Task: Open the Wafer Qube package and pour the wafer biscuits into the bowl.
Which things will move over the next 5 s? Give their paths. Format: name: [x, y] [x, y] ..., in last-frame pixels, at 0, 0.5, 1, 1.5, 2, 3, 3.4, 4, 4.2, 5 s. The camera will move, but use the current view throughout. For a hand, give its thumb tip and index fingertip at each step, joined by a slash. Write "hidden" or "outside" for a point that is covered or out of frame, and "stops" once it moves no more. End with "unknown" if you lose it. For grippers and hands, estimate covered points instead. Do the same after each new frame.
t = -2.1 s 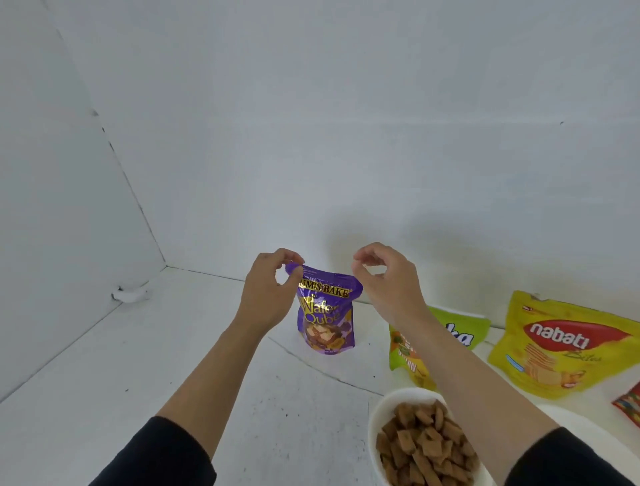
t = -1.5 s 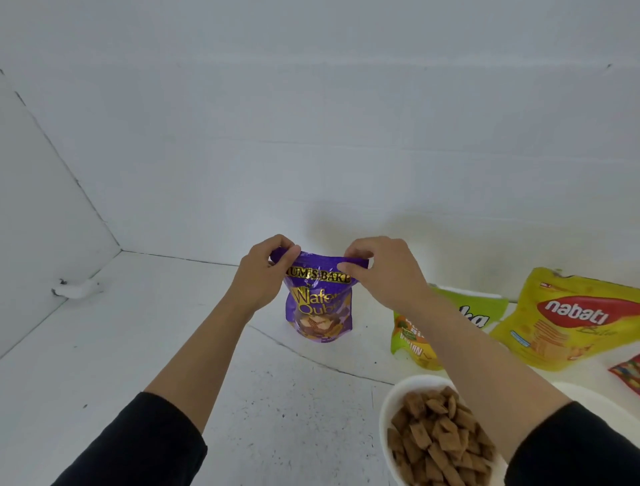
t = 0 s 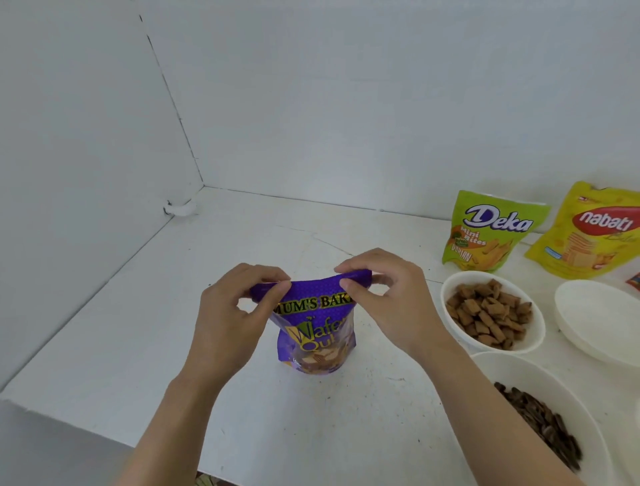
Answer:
purple Wafer Qube package: [315, 324] [305, 331] [307, 329] [307, 331] [310, 328] [319, 331] [317, 330] [318, 339] [326, 339] [333, 367]
left hand: [281, 286]/[286, 285] [269, 299]/[270, 285] [274, 301]/[267, 286] [275, 300]/[271, 284] [274, 298]/[267, 286] [295, 299]/[299, 296] [285, 296]/[288, 293] [319, 290]/[330, 304] [320, 313]/[334, 299] [331, 299]/[343, 300]
right hand: [347, 282]/[338, 273] [299, 292]/[283, 285] [287, 290]/[274, 289] [290, 294]/[279, 293] [289, 293]/[271, 293] [300, 290]/[309, 292] [329, 287]/[340, 287] [342, 284]/[339, 288] [348, 279]/[340, 286] [345, 291]/[336, 298]

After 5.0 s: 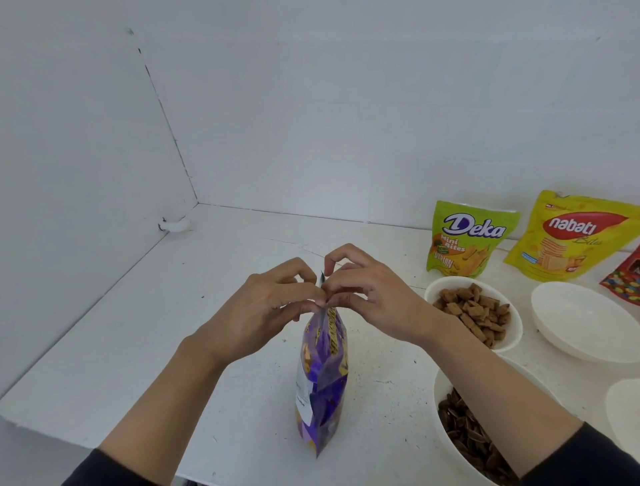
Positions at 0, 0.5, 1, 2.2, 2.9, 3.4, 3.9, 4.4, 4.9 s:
purple Wafer Qube package: [322, 371] [303, 318] [297, 324] [309, 322] [371, 269] [520, 286] outside outside outside
left hand: [315, 301]/[326, 302] [284, 288]/[291, 291] [285, 284]/[298, 291] [277, 264]/[288, 272] [335, 303]/[335, 258] [453, 299]/[444, 285] outside/[617, 317] outside outside
right hand: [328, 294]/[320, 300] [345, 283]/[344, 285] [323, 312]/[326, 310] [306, 287]/[323, 292] [405, 198]/[421, 222] [586, 227]/[585, 244] outside outside outside

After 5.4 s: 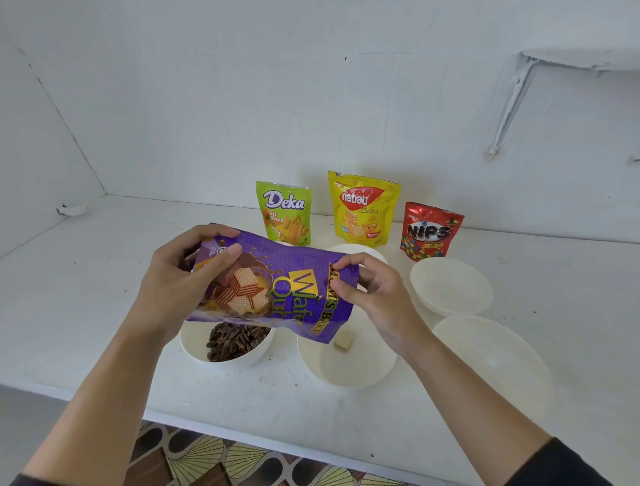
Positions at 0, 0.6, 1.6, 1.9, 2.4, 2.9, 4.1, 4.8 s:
purple Wafer Qube package: [274, 284] [282, 291] [284, 286] [276, 259] [286, 278] [288, 256] [300, 265] [311, 260]
left hand: [234, 247]/[235, 237] [260, 247]/[260, 234] [265, 238]/[267, 226] [262, 210]/[261, 193] [281, 236]/[280, 211] [287, 213]/[281, 175] [295, 225]/[299, 188] [303, 256]/[297, 192]
right hand: [333, 282]/[337, 269] [335, 298]/[343, 288] [330, 298]/[346, 283] [329, 280]/[344, 264] [331, 294]/[346, 281] [337, 281]/[352, 270] [342, 294]/[361, 288] [348, 284]/[381, 256]

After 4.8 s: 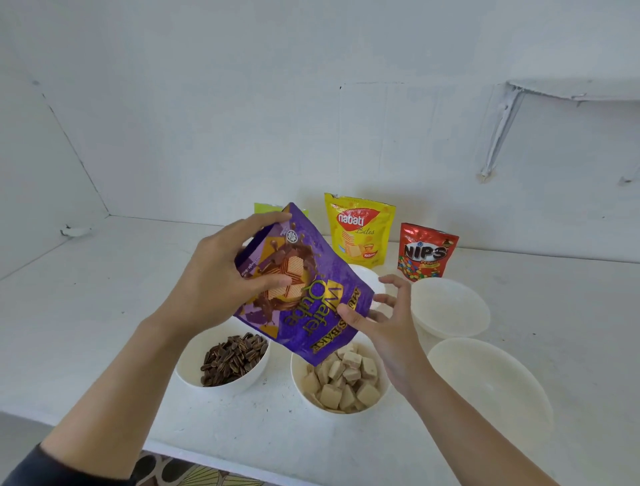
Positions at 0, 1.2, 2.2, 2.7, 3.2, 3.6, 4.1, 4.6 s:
purple Wafer Qube package: [303, 285] [304, 285] [327, 297] [224, 297] outside outside outside outside
left hand: [293, 281]/[288, 219] [251, 256]/[264, 250] [292, 351]/[273, 297] [206, 283]/[183, 254] outside outside outside outside
right hand: [340, 309]/[374, 279] [348, 298]/[353, 277] [362, 267]/[362, 260] [254, 251]/[272, 235] outside outside outside outside

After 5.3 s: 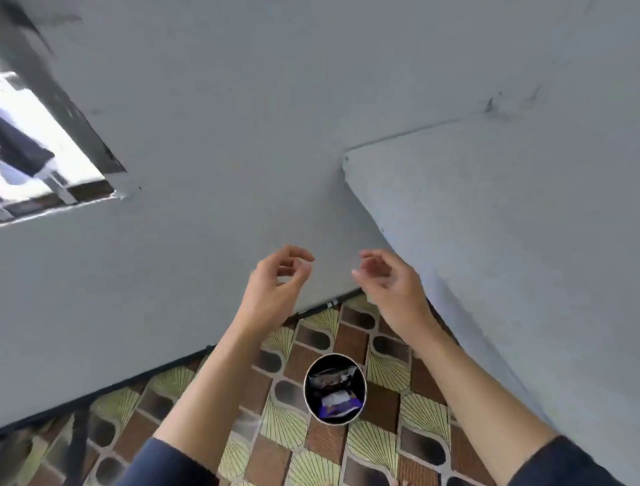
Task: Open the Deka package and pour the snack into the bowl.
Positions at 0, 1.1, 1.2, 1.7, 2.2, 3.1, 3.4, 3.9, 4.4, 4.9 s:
left hand: [306, 260]/[314, 263] outside outside outside outside outside outside outside outside outside
right hand: [354, 271]/[357, 260] outside outside outside outside outside outside outside outside outside

